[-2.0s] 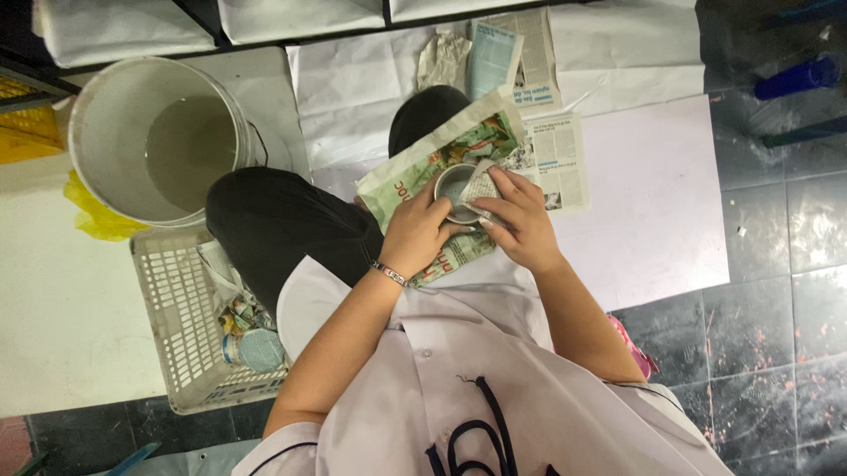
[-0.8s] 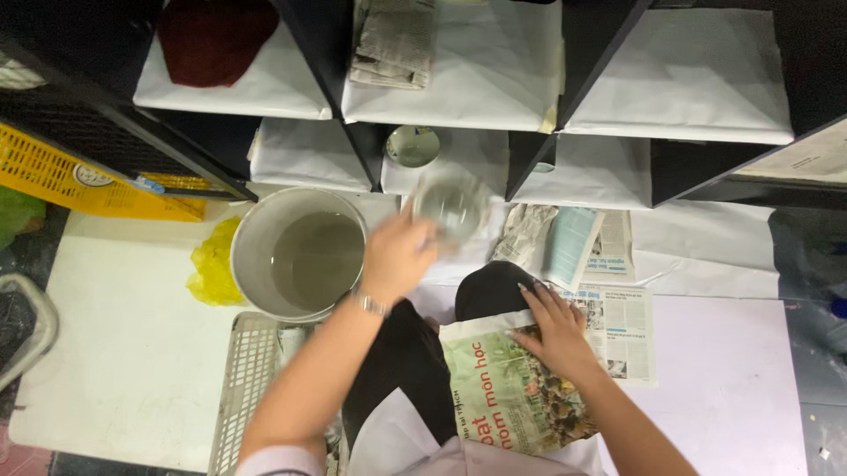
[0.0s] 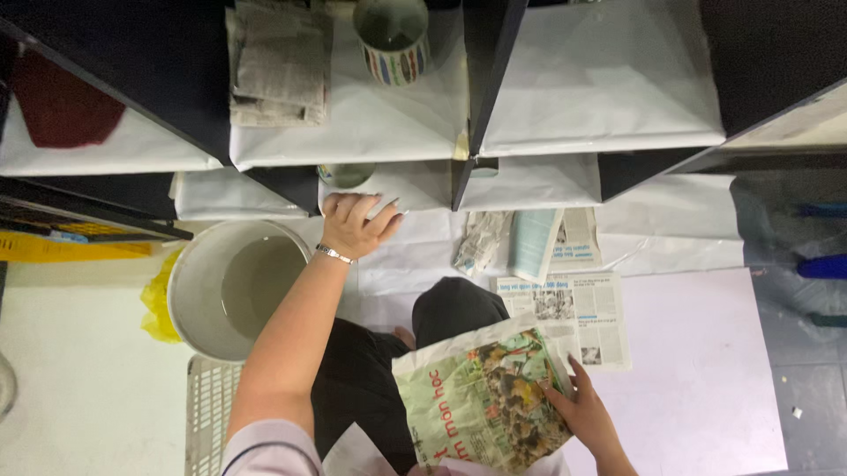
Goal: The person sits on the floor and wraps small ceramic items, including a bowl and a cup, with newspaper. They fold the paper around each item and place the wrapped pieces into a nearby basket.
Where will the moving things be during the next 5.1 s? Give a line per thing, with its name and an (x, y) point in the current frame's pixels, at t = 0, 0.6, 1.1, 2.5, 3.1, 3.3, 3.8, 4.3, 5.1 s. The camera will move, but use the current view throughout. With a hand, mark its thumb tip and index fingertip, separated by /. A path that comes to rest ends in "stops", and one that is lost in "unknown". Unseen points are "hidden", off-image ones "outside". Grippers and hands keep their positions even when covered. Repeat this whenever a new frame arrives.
small white bowl with colorful pattern: (345, 173) (354, 193) (475, 317) (487, 351) (490, 355) (488, 353) (490, 354) (486, 345) (482, 344)
green newspaper sheet with red lettering: (484, 394) (475, 407) (487, 397) (487, 315) (493, 318) (494, 316) (488, 316) (479, 313) (479, 310)
left hand: (398, 211)/(393, 204) (357, 205)/(359, 208) (447, 358)/(458, 343) (476, 388)/(489, 376) (475, 384)/(484, 380) (471, 380)/(481, 377) (474, 383)/(487, 378) (483, 389)/(490, 369) (491, 406)/(490, 380)
right hand: (548, 389)/(569, 359) (544, 409)/(539, 406) (552, 378)/(550, 381) (523, 400)/(524, 372) (544, 395)/(539, 389) (552, 405)/(544, 388) (526, 377)/(522, 367) (510, 369)/(515, 362) (504, 372)/(504, 364)

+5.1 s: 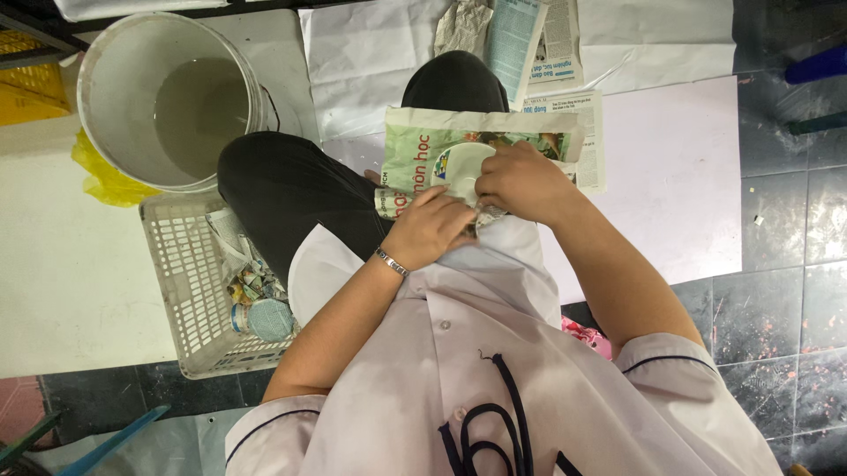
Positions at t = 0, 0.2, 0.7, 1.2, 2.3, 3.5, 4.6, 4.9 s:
green newspaper sheet with red lettering: (457, 138) (457, 141) (452, 145) (443, 145) (435, 155) (435, 147) stops
left hand: (472, 241)/(471, 215) (461, 227)/(467, 201) (455, 206)/(473, 193) (452, 213)/(467, 200) (472, 218)/(481, 197) (469, 210)/(489, 188) (467, 201)/(476, 166) (469, 199)/(482, 174)
right hand: (486, 205)/(486, 197) (491, 216)/(492, 204) (504, 247)/(505, 234) (479, 186)/(486, 176) (504, 172)/(518, 154) (517, 173)/(508, 169) (470, 233)/(473, 181) (507, 195)/(534, 149)

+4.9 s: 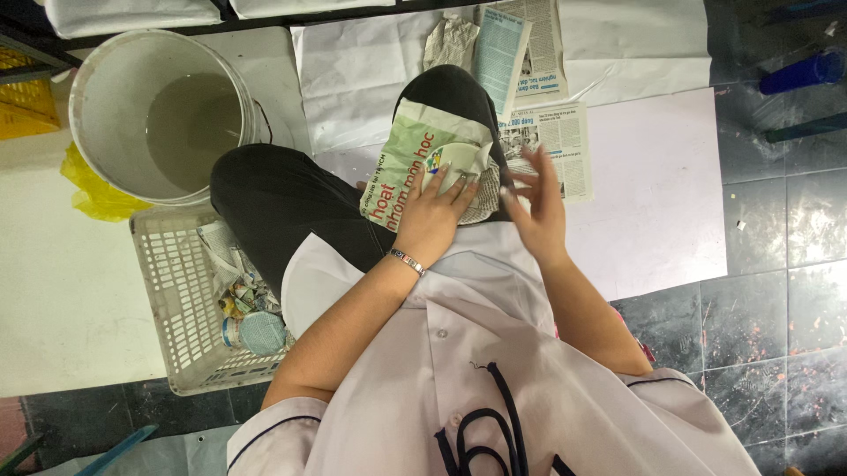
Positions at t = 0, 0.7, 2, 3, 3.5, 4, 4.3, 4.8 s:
small white bowl with colorful pattern: (458, 164) (472, 169) (487, 159) (479, 179) (475, 188) hidden hidden hidden
green newspaper sheet with red lettering: (423, 156) (441, 146) (478, 132) (468, 156) (477, 163) (458, 173) (463, 179) (469, 179)
left hand: (464, 204)/(475, 179) (435, 225)/(390, 175) (459, 163)/(453, 133) (441, 199)/(429, 152) (458, 216)/(438, 160) (450, 213)/(434, 165) (470, 220)/(439, 172) (463, 229)/(445, 159)
right hand: (501, 199)/(526, 154) (494, 172)/(495, 167) (502, 174)/(497, 165) (463, 211)/(508, 168) (497, 212)/(488, 189) (489, 201)/(489, 164) (483, 213)/(492, 168) (475, 213)/(494, 172)

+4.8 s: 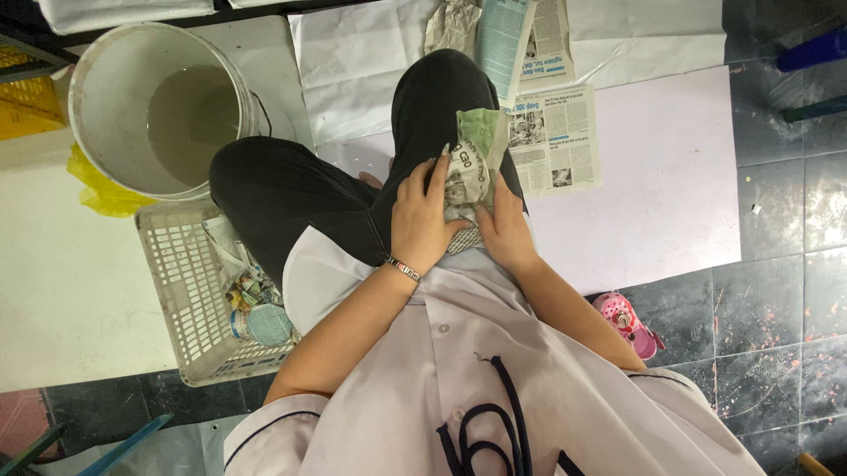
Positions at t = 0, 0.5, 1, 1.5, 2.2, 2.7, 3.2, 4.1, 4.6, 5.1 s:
green newspaper sheet with red lettering: (471, 176) (476, 175) (477, 213) (466, 218) (463, 216) (457, 222) (463, 225) (453, 220) (457, 216) (454, 233)
left hand: (465, 227)/(445, 157) (470, 231)/(477, 187) (472, 239)/(481, 203) (451, 209)/(446, 212) (447, 189)/(455, 171) (441, 192)/(445, 174) (443, 198)/(447, 186) (452, 268)/(461, 226) (460, 265)/(458, 244) (422, 206)/(440, 222)
right hand: (477, 210)/(496, 169) (472, 184)/(472, 155) (484, 199)/(468, 180) (480, 226)/(471, 215) (497, 205)/(497, 167) (478, 203)/(464, 181) (479, 189)/(477, 158) (474, 201)/(462, 172) (476, 186)/(460, 170) (483, 195)/(464, 204)

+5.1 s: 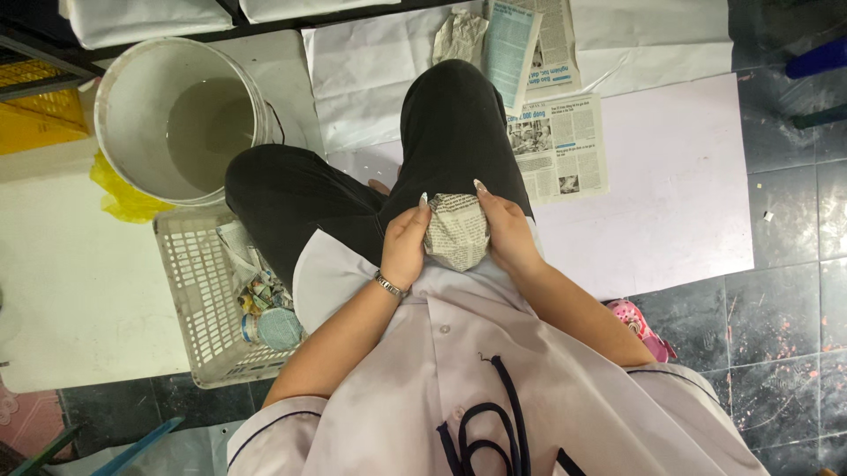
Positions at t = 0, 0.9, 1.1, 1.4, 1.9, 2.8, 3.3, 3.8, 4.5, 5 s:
green newspaper sheet with red lettering: (457, 231) (451, 254) (456, 257) (456, 236) (450, 230) (453, 247) (447, 215) (437, 235) (452, 200) (433, 228)
left hand: (424, 205)/(443, 220) (436, 216)/(433, 236) (437, 218)/(436, 235) (410, 211)/(418, 195) (414, 193)/(424, 217) (435, 203)/(435, 226) (401, 190)/(422, 207) (420, 186)/(416, 215) (444, 206)/(410, 162) (398, 189)/(408, 215)
right hand: (484, 193)/(466, 203) (457, 217)/(459, 236) (455, 224)/(451, 234) (483, 198)/(472, 214) (485, 201)/(463, 208) (468, 206)/(468, 223) (496, 189)/(474, 192) (457, 196)/(454, 197) (499, 179)/(479, 190) (466, 195)/(452, 207)

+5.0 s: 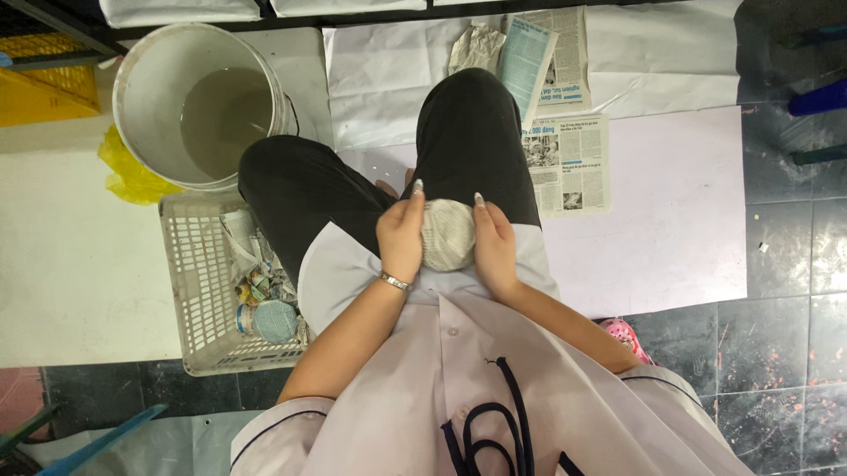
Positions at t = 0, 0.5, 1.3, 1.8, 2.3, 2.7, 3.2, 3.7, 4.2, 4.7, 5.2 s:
green newspaper sheet with red lettering: (447, 234) (428, 201) (449, 246) (458, 245) (454, 224) (449, 227) (398, 234) (267, 307) (297, 313) (292, 304) (284, 290)
left hand: (417, 192)/(424, 219) (373, 180)/(395, 183) (430, 191)/(425, 181) (425, 209)/(407, 179) (437, 214)/(401, 174) (418, 204)/(424, 198) (352, 221)/(376, 224) (236, 304)/(247, 307) (273, 298)/(284, 306) (283, 297)/(271, 314) (296, 280)/(274, 297)
right hand: (483, 205)/(468, 216) (473, 183)/(453, 184) (455, 208)/(444, 202) (480, 205)/(471, 216) (495, 191)/(475, 197) (483, 193)/(463, 203) (405, 187)/(404, 204) (460, 176)/(461, 165) (478, 180)/(476, 170) (483, 182)/(480, 173) (479, 178)/(479, 166)

